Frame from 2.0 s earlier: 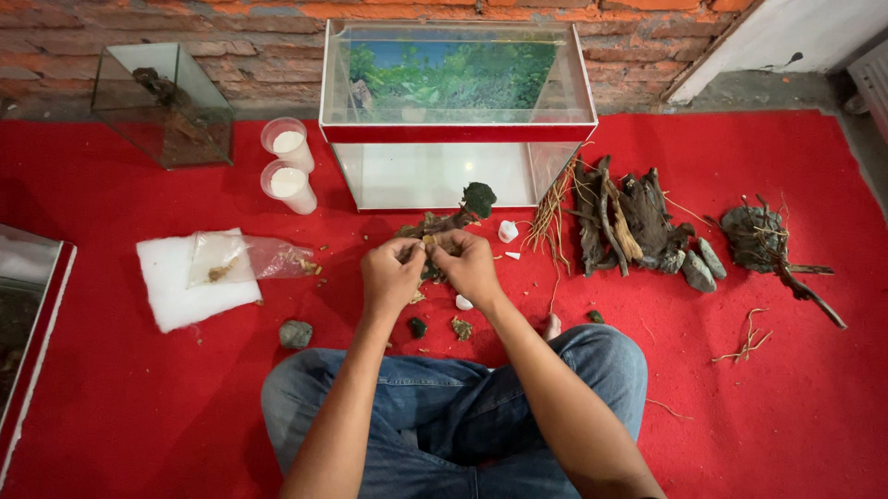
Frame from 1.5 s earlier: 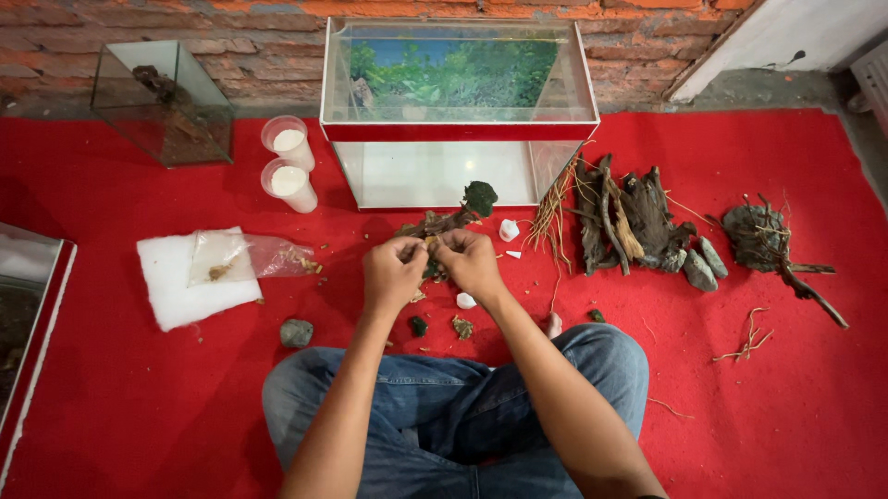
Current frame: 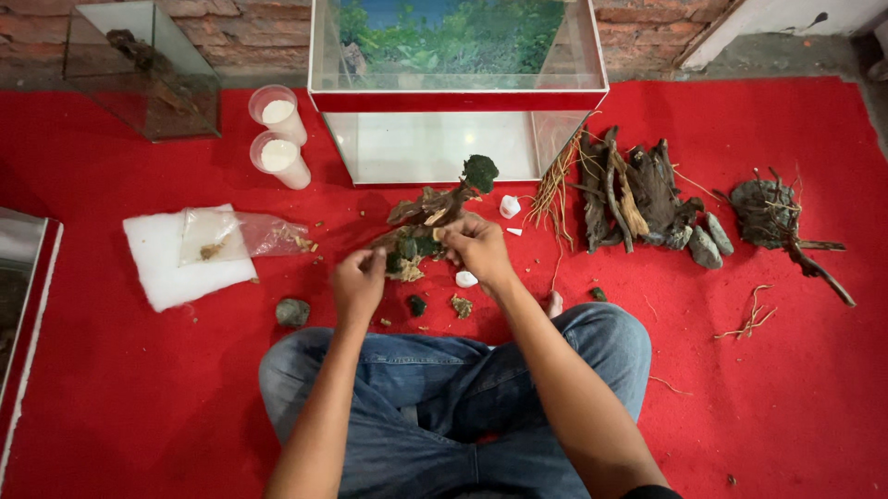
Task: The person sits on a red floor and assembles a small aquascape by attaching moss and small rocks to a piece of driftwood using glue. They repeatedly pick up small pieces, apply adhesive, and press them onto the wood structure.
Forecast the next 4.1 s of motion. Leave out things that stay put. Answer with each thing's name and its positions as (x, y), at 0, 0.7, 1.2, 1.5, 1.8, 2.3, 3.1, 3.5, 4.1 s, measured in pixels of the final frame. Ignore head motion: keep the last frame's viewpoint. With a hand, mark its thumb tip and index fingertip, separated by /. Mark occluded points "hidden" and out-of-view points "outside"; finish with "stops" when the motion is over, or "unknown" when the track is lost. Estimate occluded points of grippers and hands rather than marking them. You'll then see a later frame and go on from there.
small tan fibre piece: (438, 234) (426, 244) (433, 242) (439, 249) (432, 248) (420, 244) hidden hidden hidden
left hand: (380, 251)/(379, 255) (424, 246)/(420, 242) (398, 261)/(396, 250) (394, 266)/(383, 250) (402, 251)/(401, 250) (414, 244)/(418, 243) (384, 266)/(382, 262) (396, 264)/(393, 261) (404, 262)/(402, 258)
right hand: (440, 235)/(440, 234) (432, 244)/(430, 239) (438, 244)/(437, 243) (443, 252)/(443, 249) (435, 248)/(435, 247) (427, 245)/(425, 243) (433, 290)/(437, 295) (414, 264)/(411, 262) (412, 262)/(410, 263)

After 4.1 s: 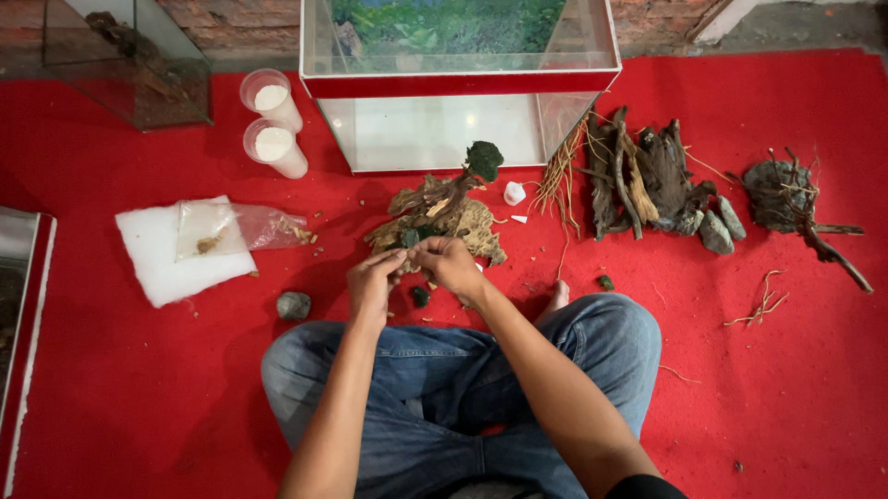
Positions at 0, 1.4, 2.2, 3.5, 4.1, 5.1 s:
left hand: (406, 255)/(403, 251) (382, 256)/(379, 254) (397, 251)/(394, 251) (387, 251)/(389, 255) stops
right hand: (414, 254)/(412, 255) (432, 251)/(432, 249) (409, 248)/(412, 242) (403, 246)/(404, 239) stops

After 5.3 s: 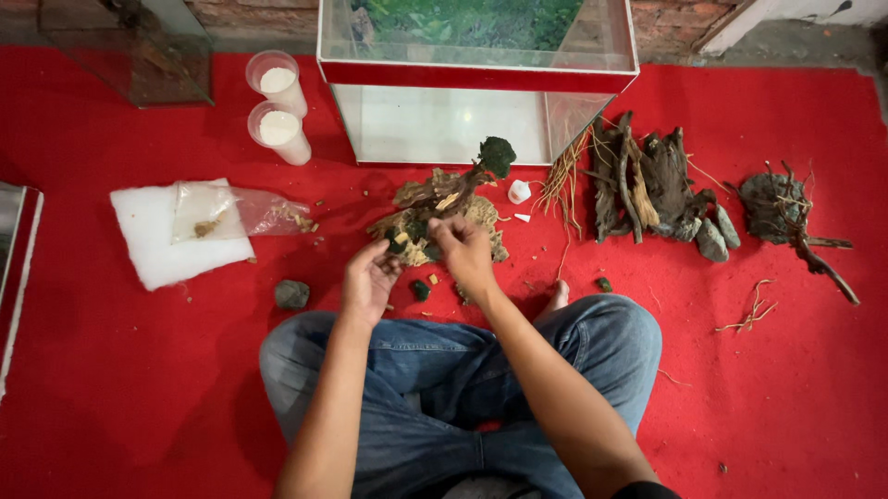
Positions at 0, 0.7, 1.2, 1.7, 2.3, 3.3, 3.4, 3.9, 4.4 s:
dark green moss clump: (420, 290) (420, 290) (420, 290) (420, 290) (420, 290) (423, 290) (422, 292) (414, 285) (398, 234)
small green moss tuft: (395, 241) (390, 241) (375, 246) (380, 244) (383, 248) (361, 250) (361, 251) (363, 253) (384, 244)
left hand: (387, 242)/(384, 249) (383, 242)/(382, 243) (369, 248)/(368, 251) (374, 246)/(374, 247) (380, 250)/(379, 246) (356, 254)/(353, 259) (356, 254)/(353, 259) (361, 256)/(358, 257) (381, 251)/(376, 242)
right hand: (431, 225)/(429, 232) (419, 295)/(427, 292) (415, 281)/(422, 275) (425, 285)/(430, 285) (397, 245)/(397, 241) (423, 298)/(428, 288) (422, 302)/(425, 291) (412, 295)/(420, 283) (401, 246)/(405, 236)

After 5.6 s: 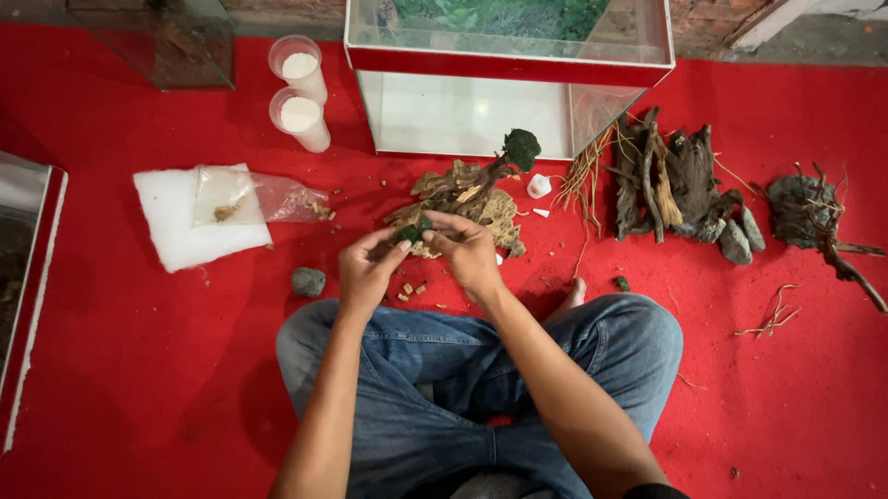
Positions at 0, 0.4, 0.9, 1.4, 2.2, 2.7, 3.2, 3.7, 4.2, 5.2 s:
dark green moss clump: (422, 226) (421, 229) (425, 233) (425, 229) (423, 235) (420, 237) (419, 242) (400, 238) (388, 236) (408, 235)
small green moss tuft: (408, 234) (412, 236) (417, 238) (413, 233) (412, 240) (410, 241) (411, 247) (393, 243) (380, 242) (400, 239)
left hand: (413, 245)/(405, 230) (407, 245)/(410, 228) (412, 254)/(420, 233) (417, 238)/(390, 217) (420, 249)/(409, 222) (419, 250)/(407, 224) (426, 256)/(415, 230) (401, 250)/(390, 227) (385, 250)/(375, 229) (406, 248)/(396, 226)
right hand: (423, 236)/(428, 213) (432, 231)/(433, 212) (430, 238)/(438, 220) (434, 237)/(441, 221) (428, 240)/(430, 221) (429, 239)/(429, 223) (427, 243)/(424, 227) (444, 230)/(441, 226) (419, 289)/(420, 284) (454, 258)/(449, 244)

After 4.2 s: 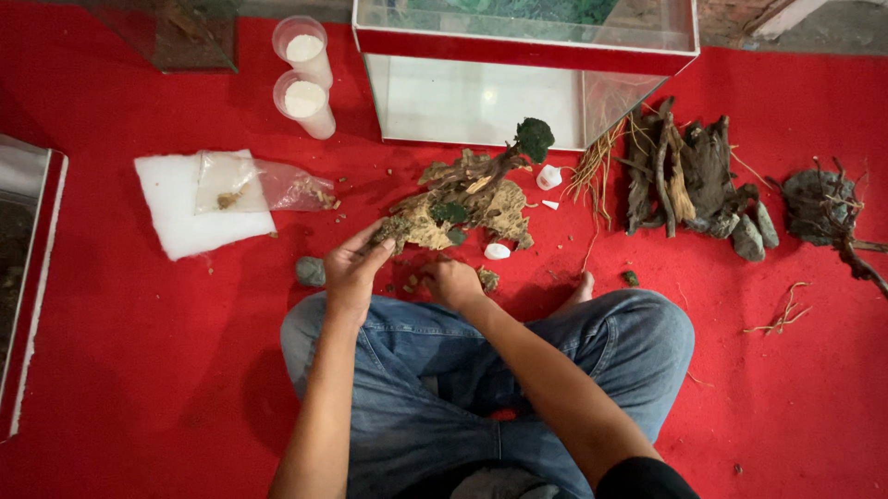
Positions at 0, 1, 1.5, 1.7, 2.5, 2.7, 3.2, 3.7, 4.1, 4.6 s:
dark green moss clump: (395, 227) (416, 227) (426, 231) (426, 231) (434, 225) stops
small green moss tuft: (387, 233) (407, 231) (417, 236) (419, 237) (424, 231) stops
left hand: (392, 242)/(382, 220) (414, 240)/(404, 217) (434, 241)/(423, 216) (436, 244)/(423, 219) (434, 238)/(423, 215) (434, 239)/(421, 216) (444, 240)/(432, 217) (434, 242)/(423, 218) stops
right hand: (424, 281)/(426, 275) (463, 251)/(458, 236) (439, 241)/(438, 236) (439, 237)/(436, 230) (455, 220)/(456, 207) (443, 232)/(444, 209) (436, 235)/(442, 218) (438, 229)/(442, 215) (446, 222)/(440, 210) (445, 223)/(441, 211)

